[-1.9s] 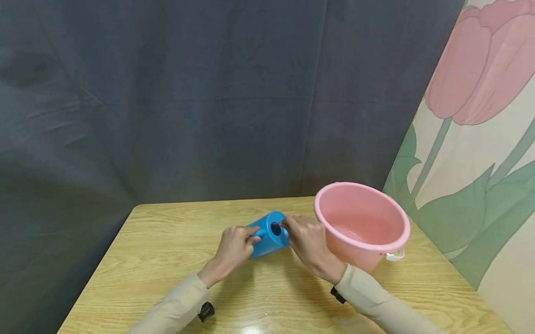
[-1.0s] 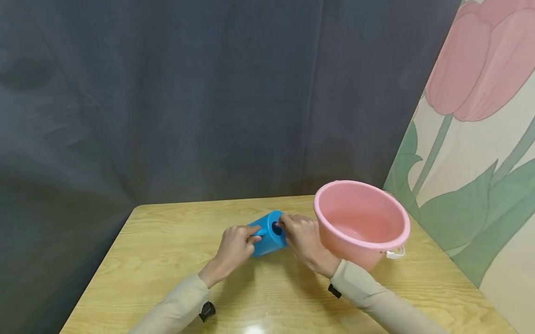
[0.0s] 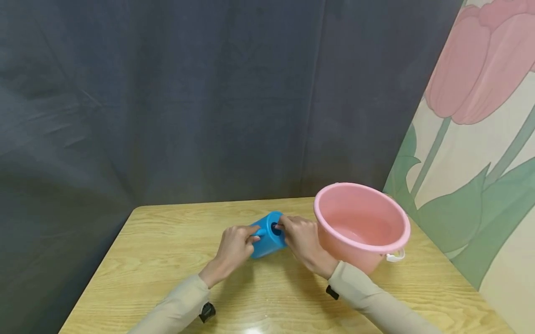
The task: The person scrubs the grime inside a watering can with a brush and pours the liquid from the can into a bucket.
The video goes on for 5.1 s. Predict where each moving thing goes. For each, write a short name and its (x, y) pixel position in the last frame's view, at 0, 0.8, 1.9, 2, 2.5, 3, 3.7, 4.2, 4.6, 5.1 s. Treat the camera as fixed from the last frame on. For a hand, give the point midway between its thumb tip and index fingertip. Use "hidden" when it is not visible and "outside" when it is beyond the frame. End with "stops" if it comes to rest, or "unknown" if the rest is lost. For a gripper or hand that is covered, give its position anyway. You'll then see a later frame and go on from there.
right hand: (285, 227) (290, 226) (295, 224) (297, 224) (290, 226) (289, 225) (285, 226) (289, 223) (288, 222) (296, 211)

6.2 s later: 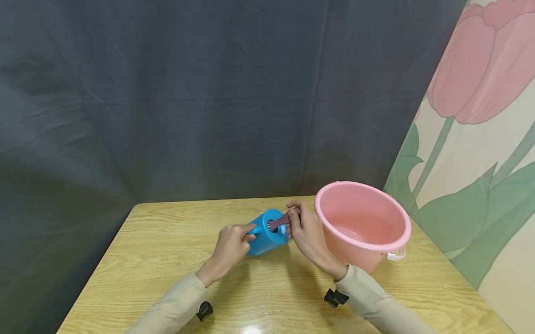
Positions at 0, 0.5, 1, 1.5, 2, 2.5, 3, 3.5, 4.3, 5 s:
small purple scrub brush: (282, 221) (277, 226) (281, 222) (281, 228) (283, 227) (283, 229) (282, 231) (281, 232) (281, 233) (285, 231)
right hand: (292, 209) (283, 216) (292, 211) (288, 221) (293, 222) (293, 228) (289, 228) (292, 232) (291, 233) (299, 227)

